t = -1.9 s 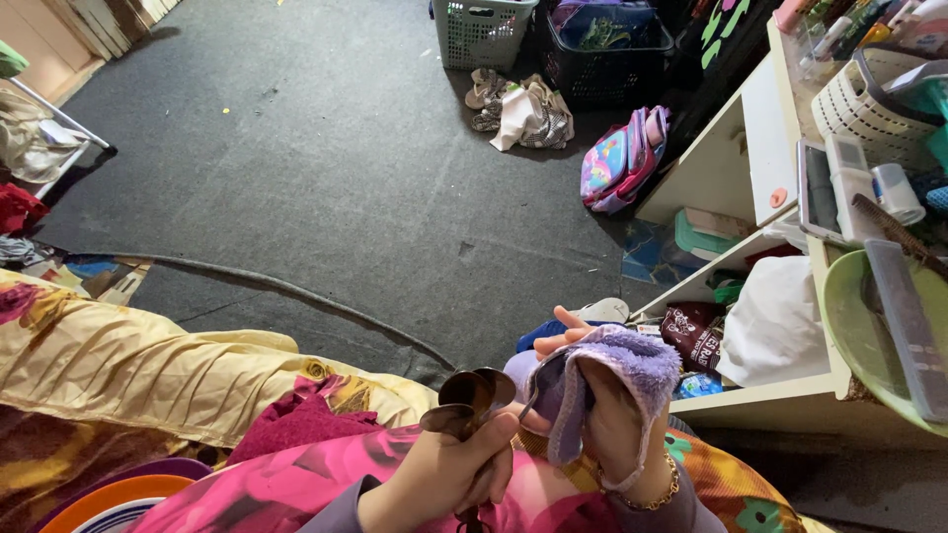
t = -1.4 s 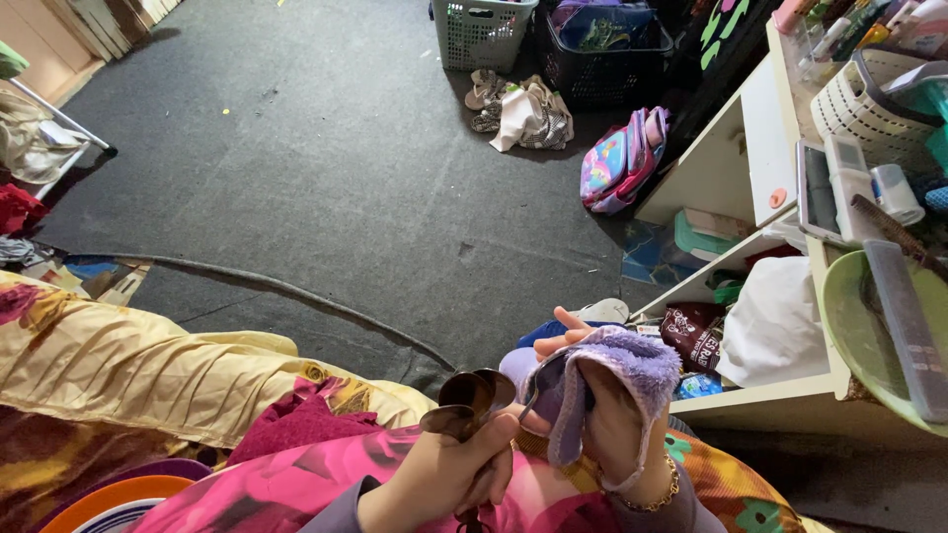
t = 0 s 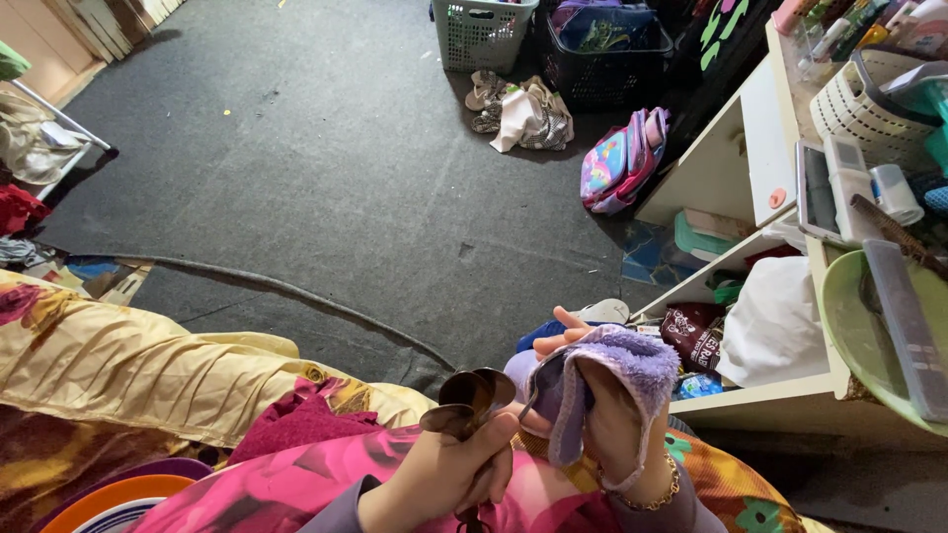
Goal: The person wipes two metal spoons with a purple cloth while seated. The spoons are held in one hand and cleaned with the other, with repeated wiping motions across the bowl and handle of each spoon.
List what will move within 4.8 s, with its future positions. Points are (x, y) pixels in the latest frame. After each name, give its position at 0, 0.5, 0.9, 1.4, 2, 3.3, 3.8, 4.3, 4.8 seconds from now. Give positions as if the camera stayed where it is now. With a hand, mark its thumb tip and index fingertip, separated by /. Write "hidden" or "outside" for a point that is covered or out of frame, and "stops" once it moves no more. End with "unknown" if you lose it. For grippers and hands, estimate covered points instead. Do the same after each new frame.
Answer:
right hand: (519, 406)/(546, 362) (551, 377)/(557, 348) (522, 399)/(545, 357) (521, 407)/(541, 362) (518, 408)/(545, 363) (551, 379)/(550, 356) (521, 409)/(544, 366) (534, 393)/(544, 364) (530, 399)/(547, 357)

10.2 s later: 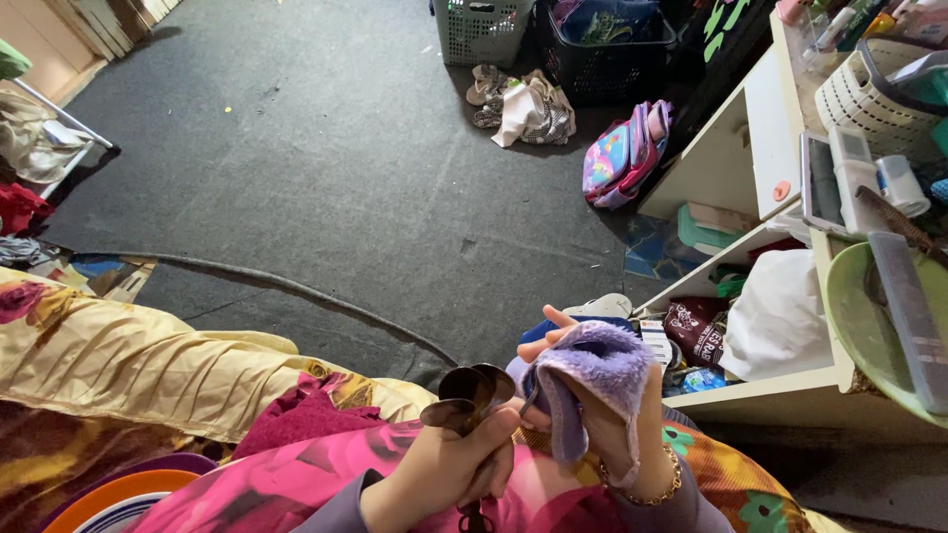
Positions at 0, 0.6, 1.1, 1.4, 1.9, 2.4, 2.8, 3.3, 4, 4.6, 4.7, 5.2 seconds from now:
left hand: (511, 409)/(546, 429) (510, 411)/(531, 450) (512, 412)/(549, 435) (509, 412)/(545, 434) (514, 411)/(510, 475) (514, 412)/(492, 493) stops
right hand: (533, 381)/(547, 359) (536, 376)/(542, 357) (539, 382)/(544, 350) (582, 347)/(540, 336) (578, 346)/(538, 331) (581, 364)/(538, 337) (574, 348)/(538, 342) (528, 394)/(537, 360) (551, 366)/(539, 356) (595, 346)/(536, 334) (583, 348)/(537, 343) (570, 348)/(531, 336)

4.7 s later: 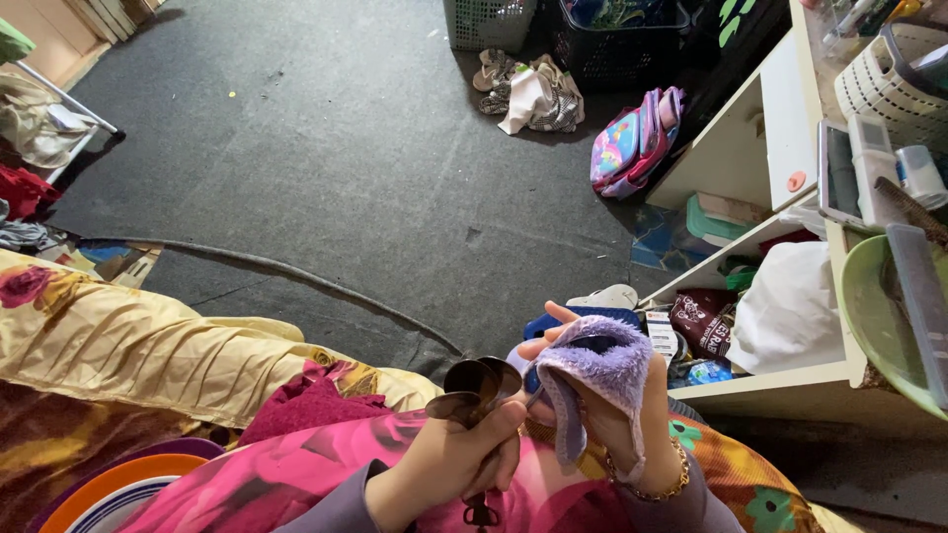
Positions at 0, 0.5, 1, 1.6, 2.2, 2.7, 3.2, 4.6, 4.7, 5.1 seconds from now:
purple cloth: (595, 367) (596, 368) (594, 368) (593, 368) (592, 368) (606, 385) (614, 422) (627, 375) stops
bunch of metal spoons: (474, 397) (474, 397) (473, 397) (473, 397) (472, 397) (473, 411) (469, 446) (484, 418) stops
left hand: (520, 401)/(500, 481) (521, 400)/(498, 483) (520, 403)/(497, 479) (520, 400)/(499, 475) (518, 401)/(498, 479) (520, 414)/(500, 495) (511, 453)/(557, 463) (524, 421)/(551, 443) stops
right hand: (591, 339)/(544, 334) (578, 339)/(539, 327) (541, 369)/(544, 352) (540, 369)/(543, 350) (535, 387)/(544, 349) (527, 410)/(548, 366) (566, 401)/(562, 379) (566, 392)/(571, 338) (603, 360)/(582, 335) (572, 379)/(568, 348)

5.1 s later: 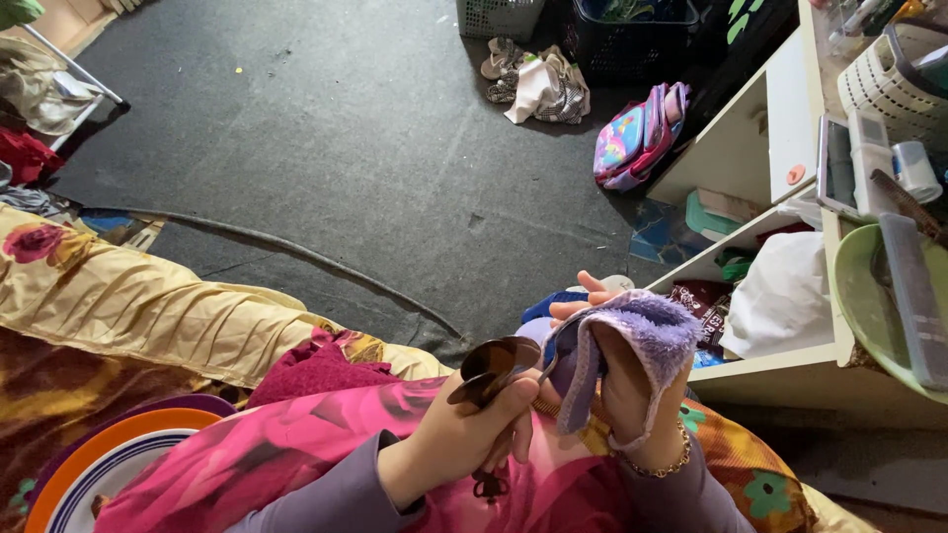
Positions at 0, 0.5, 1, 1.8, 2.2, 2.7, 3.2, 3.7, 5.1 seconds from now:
purple cloth: (631, 341) (630, 340) (626, 342) (616, 347) (593, 348) (603, 348) (626, 350) (630, 348) (616, 348)
right hand: (580, 341)/(577, 313) (545, 367)/(563, 325) (551, 358)/(571, 317) (535, 375)/(556, 336) (551, 340)/(550, 322) (557, 333)/(560, 325) (569, 357)/(562, 342) (568, 356)/(572, 325) (530, 373)/(554, 330)

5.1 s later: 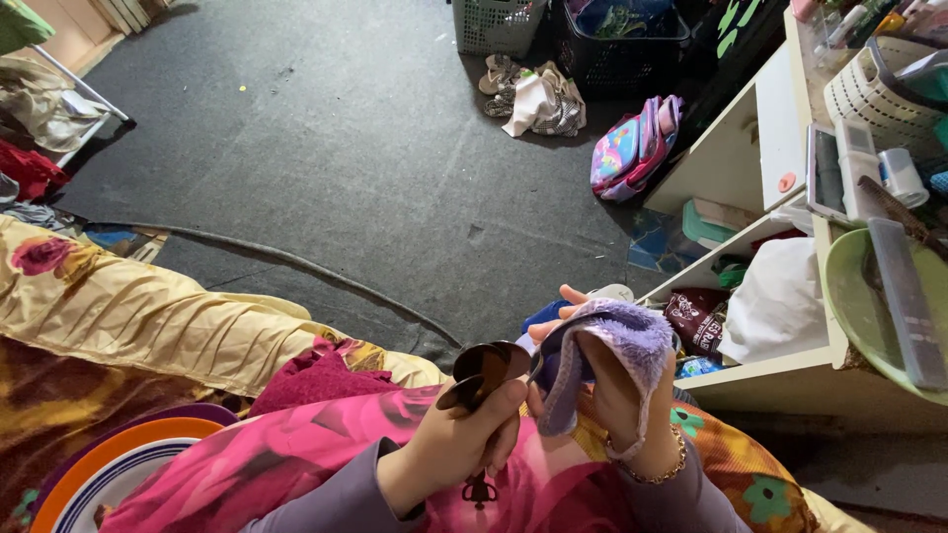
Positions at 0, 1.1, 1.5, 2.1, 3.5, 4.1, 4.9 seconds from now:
purple cloth: (610, 351) (591, 357) (591, 357) (589, 358) (625, 356) (623, 354) (608, 354)
right hand: (526, 377)/(549, 334) (550, 349)/(548, 332) (550, 345)/(547, 330) (548, 350)/(547, 334) (566, 354)/(567, 329) (595, 325)/(574, 326) (584, 330)/(562, 310)

